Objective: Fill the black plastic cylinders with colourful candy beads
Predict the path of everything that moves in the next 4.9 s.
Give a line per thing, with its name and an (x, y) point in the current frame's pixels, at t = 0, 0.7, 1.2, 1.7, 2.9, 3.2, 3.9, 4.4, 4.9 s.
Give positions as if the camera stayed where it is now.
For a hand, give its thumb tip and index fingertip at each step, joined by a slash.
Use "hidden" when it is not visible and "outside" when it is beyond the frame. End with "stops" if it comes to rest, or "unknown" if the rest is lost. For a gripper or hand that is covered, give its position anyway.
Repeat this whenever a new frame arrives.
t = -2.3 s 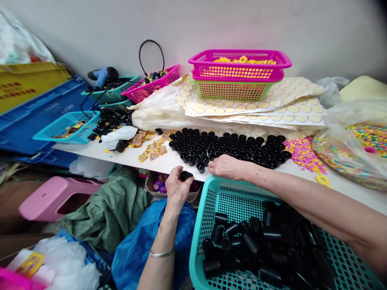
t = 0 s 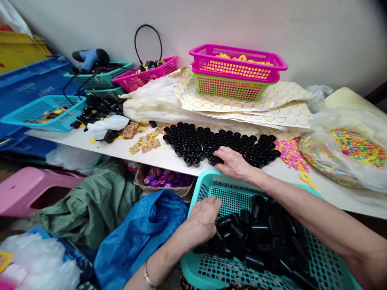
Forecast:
black plastic cylinder: hidden (178, 161) (189, 159) stops
black plastic cylinder: hidden hidden hidden (231, 210) (216, 160) stops
black plastic cylinder: hidden hidden hidden hidden (214, 217) (210, 201) (201, 202) (160, 157) hidden
left hand: (212, 220)/(221, 210) (184, 164)/(179, 158) (208, 211)/(212, 209) (218, 239)/(219, 234) (213, 221)/(218, 212) (208, 196)/(208, 190) (207, 216)/(204, 190) (169, 158)/(162, 153) (196, 194)/(200, 193)
right hand: (218, 164)/(214, 161) (201, 166)/(203, 167) (223, 207)/(224, 208) (236, 223)/(230, 213) (221, 162)/(218, 163) (213, 200)/(210, 191) (217, 193)/(212, 192) (225, 222)/(221, 219) (230, 205)/(221, 196)

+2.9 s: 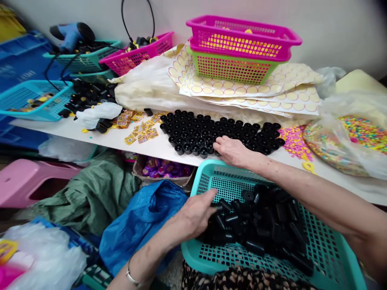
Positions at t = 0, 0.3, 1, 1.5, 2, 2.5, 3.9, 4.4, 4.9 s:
black plastic cylinder: (215, 207) (211, 192) (202, 193) (157, 147) hidden hidden hidden hidden hidden
black plastic cylinder: hidden hidden hidden hidden (228, 188) (237, 169) (222, 151) stops
black plastic cylinder: hidden hidden hidden hidden hidden (219, 216) (189, 152) stops
left hand: (214, 211)/(220, 202) (210, 186)/(209, 181) (209, 207)/(205, 181) (166, 148)/(160, 143) (196, 185)/(200, 184) (216, 221)/(223, 215) (193, 158)/(186, 152) (234, 213)/(243, 203) (242, 207)/(237, 195)
right hand: (222, 152)/(219, 153) (215, 191)/(212, 182) (219, 184)/(214, 183) (226, 212)/(221, 209) (232, 196)/(223, 187) (239, 179)/(236, 165) (228, 153)/(225, 156) (255, 219)/(246, 214) (250, 179)/(242, 172)

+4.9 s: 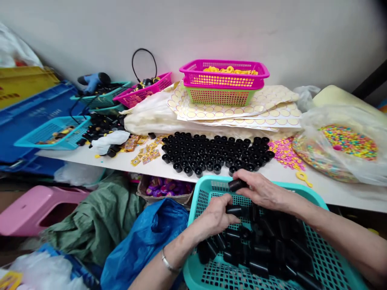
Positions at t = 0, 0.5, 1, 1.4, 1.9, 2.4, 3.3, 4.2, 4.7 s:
large teal plastic basket: (263, 238) (263, 238) (263, 238) (256, 238) (288, 253) (280, 243) stops
black plastic cylinder: (237, 184) (175, 165) (173, 164) hidden hidden hidden hidden hidden hidden
black plastic cylinder: (234, 210) (160, 171) (164, 164) (168, 162) stops
black plastic cylinder: hidden hidden hidden hidden hidden hidden (307, 226) (263, 167) (259, 168)
left hand: (239, 220)/(234, 209) (166, 169)/(159, 165) (170, 168)/(160, 161) (192, 203)/(192, 200) (231, 219)/(221, 206) (323, 259)/(309, 228) (280, 235)/(288, 234) (219, 175)/(216, 171) (223, 173)/(214, 168)
right hand: (242, 191)/(234, 186) (181, 178)/(180, 176) (179, 173)/(178, 172) (273, 175)/(276, 175) (338, 222)/(343, 228) (327, 247)/(299, 222) (317, 243)/(299, 219) (264, 171)/(258, 162) (263, 168)/(271, 169)

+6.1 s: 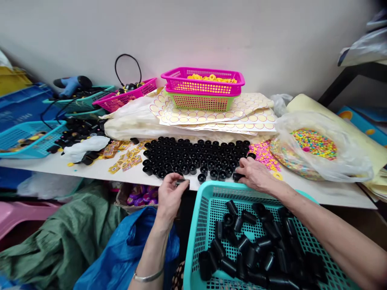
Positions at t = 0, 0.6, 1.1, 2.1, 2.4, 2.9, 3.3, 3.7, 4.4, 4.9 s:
black plastic cylinder: (180, 181) (194, 172) (197, 175) hidden hidden hidden hidden hidden hidden hidden
black plastic cylinder: hidden hidden hidden (252, 222) (252, 225) (248, 168) (258, 156) stops
black plastic cylinder: hidden hidden hidden hidden hidden (231, 227) (235, 220) (237, 209) (252, 168) (247, 172)
black plastic cylinder: hidden hidden hidden hidden hidden hidden hidden hidden (227, 219) (185, 171)
left hand: (186, 182)/(182, 177) (197, 181)/(200, 174) (202, 183)/(203, 179) (229, 231)/(239, 224) (228, 227)/(237, 224) (223, 228)/(230, 224) (230, 227)/(234, 223) (245, 224)/(239, 211) (234, 240)/(230, 213) (190, 173)/(188, 169)
right hand: (240, 179)/(242, 178) (240, 173)/(240, 174) (238, 172)/(239, 174) (260, 213)/(259, 211) (262, 220)/(253, 217) (254, 173)/(249, 159) (252, 169)/(247, 164) (243, 220)/(238, 210) (253, 175)/(251, 169) (253, 178)/(249, 174)

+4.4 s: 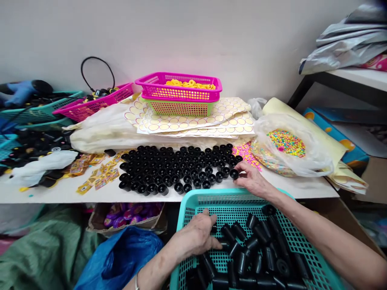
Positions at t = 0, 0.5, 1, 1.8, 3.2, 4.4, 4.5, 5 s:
black plastic cylinder: (213, 230) (166, 185) hidden hidden hidden hidden hidden hidden
left hand: (221, 254)/(217, 223) (171, 187)/(170, 182) (162, 185)/(147, 177) (162, 181)/(149, 172) (215, 209)/(219, 207) (225, 166)/(225, 164) (226, 168)/(225, 167) (234, 191)/(237, 194)
right hand: (236, 181)/(234, 175) (237, 183)/(233, 179) (182, 165)/(185, 150) (193, 150)/(195, 145) (269, 211)/(267, 211) (245, 165)/(241, 160) (250, 170)/(247, 170) (265, 231)/(260, 233)

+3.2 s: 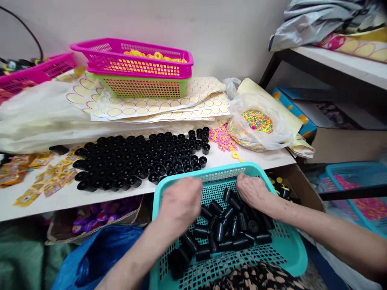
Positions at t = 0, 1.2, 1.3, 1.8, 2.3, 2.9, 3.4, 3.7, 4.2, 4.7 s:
black plastic cylinder: hidden hidden hidden hidden hidden (213, 164) (214, 150) (211, 149) (215, 146) (211, 150)
left hand: (194, 192)/(198, 190) (203, 149)/(202, 147) (203, 151)/(203, 150) (213, 172)/(215, 175) (220, 210)/(225, 207) (211, 171)/(217, 166) (217, 157)/(213, 152) (213, 154)/(212, 152) (224, 151)/(220, 150) (206, 158)/(202, 159)
right hand: (244, 184)/(243, 185) (222, 146)/(218, 142) (227, 151)/(224, 150) (241, 202)/(237, 204) (225, 159)/(223, 153) unknown

